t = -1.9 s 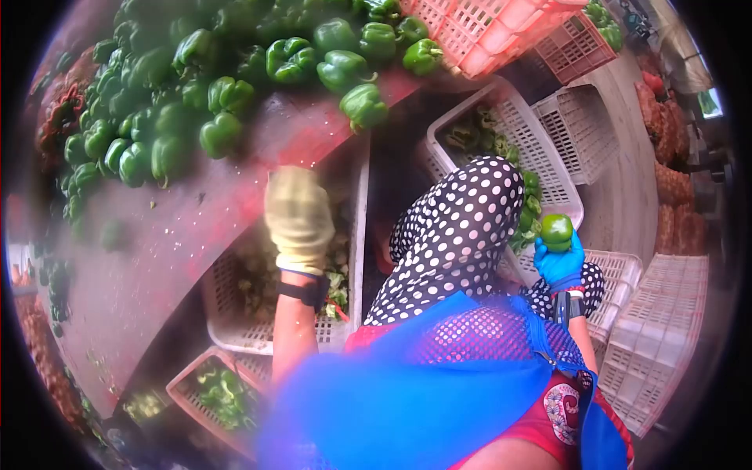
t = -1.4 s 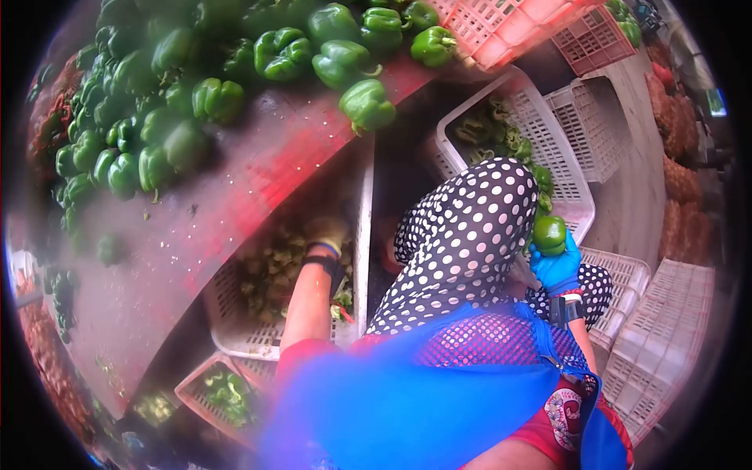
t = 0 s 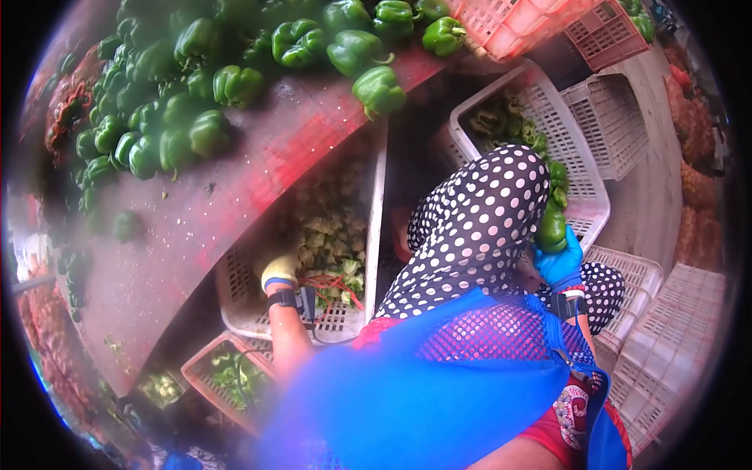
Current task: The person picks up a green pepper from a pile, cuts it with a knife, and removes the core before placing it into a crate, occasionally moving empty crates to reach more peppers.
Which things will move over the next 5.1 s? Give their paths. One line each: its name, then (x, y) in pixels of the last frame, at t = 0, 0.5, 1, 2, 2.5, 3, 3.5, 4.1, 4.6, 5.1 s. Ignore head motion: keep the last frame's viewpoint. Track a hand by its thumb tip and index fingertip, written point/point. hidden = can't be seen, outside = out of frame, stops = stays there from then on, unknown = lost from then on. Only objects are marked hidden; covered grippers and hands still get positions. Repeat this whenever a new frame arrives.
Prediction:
green bell pepper: (551, 229) (552, 228) (548, 227) (552, 234) (557, 240) (595, 246) (604, 258) hidden hidden hidden
pale pink plastic crate: (667, 350) (667, 350) (667, 350) (667, 350) (667, 350) (667, 350) (667, 350) (667, 350) (659, 363) (660, 351)
red plastic string: (335, 287) (335, 287) (335, 287) (321, 308) hidden hidden hidden hidden hidden hidden
left hand: (289, 242)/(286, 245) (344, 200)/(344, 195) (313, 269)/(309, 271) (297, 334)/(312, 309) (288, 279)/(283, 273) (593, 284)/(583, 213) (594, 281)/(598, 267) (594, 226)/(594, 224) (568, 233)/(568, 232) (568, 224)/(568, 226)
right hand: (568, 224)/(550, 219) (565, 220)/(548, 215) (563, 219)/(547, 214) (573, 229)/(554, 223) (579, 235)/(559, 228) (610, 246)/(607, 220) (606, 264)/(610, 240) unknown

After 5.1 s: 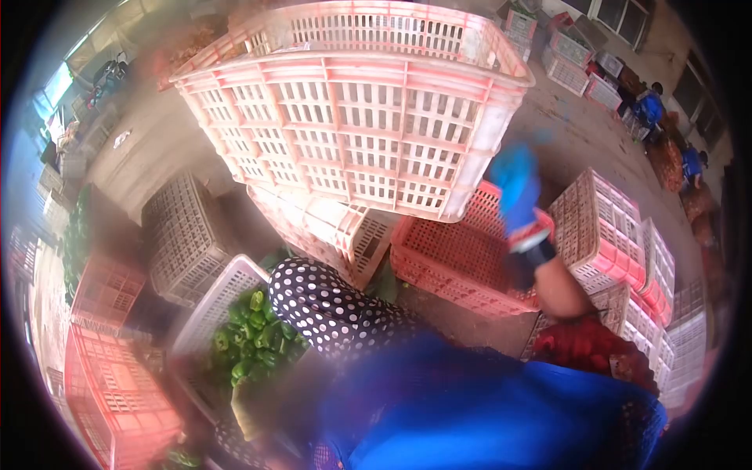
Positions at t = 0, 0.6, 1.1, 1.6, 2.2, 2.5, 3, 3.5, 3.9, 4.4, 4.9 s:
green bell pepper: hidden (239, 408) hidden hidden (229, 420) (204, 427) (209, 394) (204, 394) (205, 395) (207, 379) (171, 394)
curved knife: hidden hidden (182, 437) (189, 438) (190, 413) (206, 382) (231, 384) (230, 385) (227, 387) (235, 370) (214, 344)
left hand: (246, 384)/(250, 373) (235, 411)/(238, 398) (235, 423)/(227, 415) (245, 415)/(243, 409) (224, 420)/(235, 416) (207, 432)/(198, 416) (215, 397)/(211, 397) (215, 395)/(204, 397) (212, 394)/(205, 395) (216, 376)/(203, 381) (170, 397)/(169, 387)
right hand: (519, 160)/(506, 152) (209, 433)/(199, 425) (187, 433)/(179, 430) (197, 439)/(184, 424) (196, 413)/(189, 402) (217, 388)/(220, 383) (243, 383)/(231, 373) (243, 389)/(231, 378) (242, 395)/(235, 381) (241, 380)/(231, 370) (225, 375)/(218, 357)

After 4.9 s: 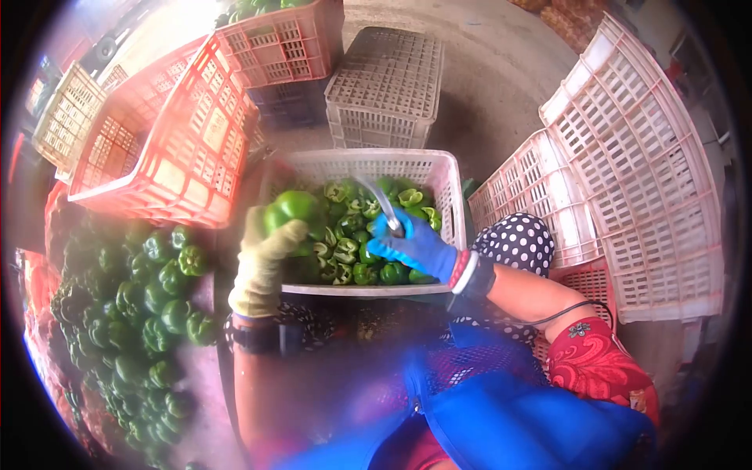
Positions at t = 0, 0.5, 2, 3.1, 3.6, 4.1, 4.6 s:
green bell pepper: (294, 216) (328, 217) (337, 210) hidden (354, 215) (345, 215) hidden
curved knife: (387, 209) (349, 192) (353, 193) (353, 180) (367, 180) (358, 184) (361, 198)
left hand: (300, 223)/(291, 203) (330, 229)/(327, 205) (343, 233)/(343, 220) (353, 230)/(341, 215) (358, 216)/(350, 213) (338, 202)/(337, 209) (180, 286)/(191, 282)
right hand: (368, 248)/(370, 222) (336, 232)/(329, 205) (335, 215)/(332, 201) (346, 207)/(341, 214) (347, 191)/(341, 202) (341, 192)/(331, 202) (357, 212)/(373, 205)

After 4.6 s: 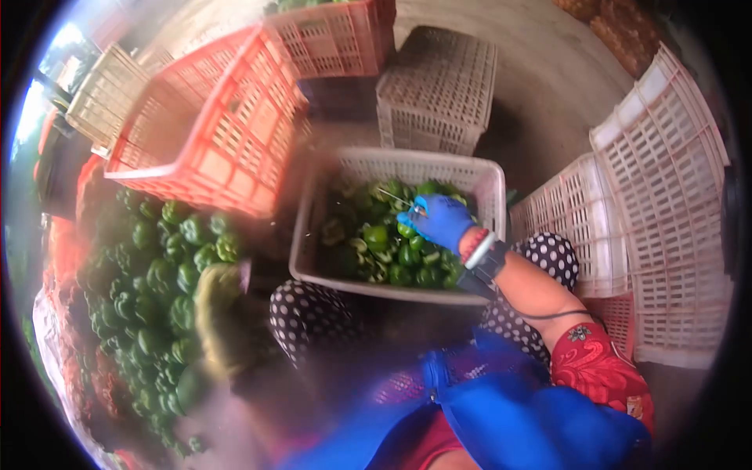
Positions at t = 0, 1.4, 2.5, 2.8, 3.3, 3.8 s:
curved knife: (407, 204) (426, 184) (429, 174) (430, 171) (416, 180) (411, 192)
green pepper piece with core: hidden (403, 213) (391, 194) (397, 199) (353, 224) hidden
left hand: (219, 279)/(231, 276) (373, 188)/(375, 190) (388, 216)/(391, 220) (383, 192)/(392, 209) (330, 201)/(348, 214) (264, 358)/(243, 351)
right hand: (401, 218)/(418, 212) (409, 183)/(398, 193) (384, 217)/(376, 197) (402, 188)/(395, 173) (406, 192)/(410, 186) (400, 214)/(398, 209)

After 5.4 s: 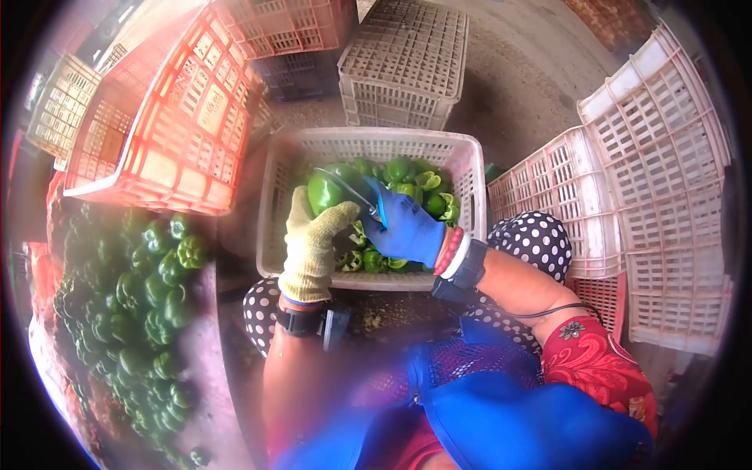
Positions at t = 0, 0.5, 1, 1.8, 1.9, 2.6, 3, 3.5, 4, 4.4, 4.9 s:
green bell pepper: (330, 192) (284, 178) (339, 200) (319, 174) (349, 168) (364, 185) (367, 200) (370, 204) (365, 196) hidden hidden
curved knife: (362, 201) (368, 212) (386, 177) (395, 163) (383, 168) (394, 140) (365, 157) (379, 160) (394, 164) (374, 183) (365, 187)
left hand: (351, 203)/(336, 193) (306, 190)/(296, 171) (370, 227)/(363, 178) (300, 174)/(317, 150) (345, 177)/(340, 154) (376, 193)/(363, 172) (381, 226)/(364, 201) (375, 233)/(374, 214) (314, 174)/(324, 171) (226, 332)/(228, 333) (203, 245)/(182, 238)
right hand: (363, 218)/(358, 178) (374, 234)/(372, 200) (367, 216)/(355, 179) (374, 178)/(365, 187) (375, 172)/(355, 189) (376, 199)/(364, 179) (371, 205)/(359, 179) (378, 206)/(363, 208) (375, 170)/(368, 186) (367, 208)/(372, 209) (359, 211)/(357, 209)

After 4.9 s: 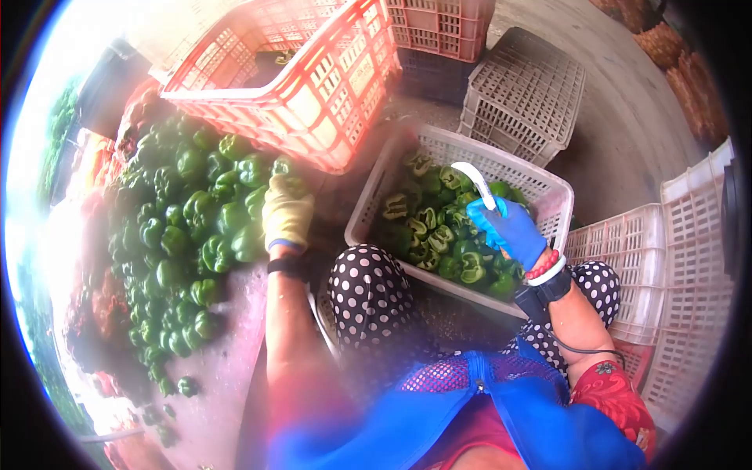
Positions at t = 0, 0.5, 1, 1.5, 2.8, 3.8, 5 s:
green bell pepper: (289, 182) (460, 199) (470, 187) (467, 187) (473, 193) (473, 213) (482, 187)
curved knife: (485, 195) (500, 210) (498, 210) (485, 212) (485, 210) (511, 200) (510, 191)
left hand: (309, 193)/(287, 179) (448, 171)/(474, 186) (456, 163)/(480, 176) (450, 164)/(476, 177) (506, 207)/(471, 183) (488, 237)/(477, 191) (489, 199)/(478, 165)
right hand: (475, 214)/(471, 212) (493, 219)/(499, 176) (496, 222)/(510, 179) (484, 218)/(502, 177) (483, 229)/(496, 194) (495, 217)/(482, 205) (495, 194)/(488, 204)

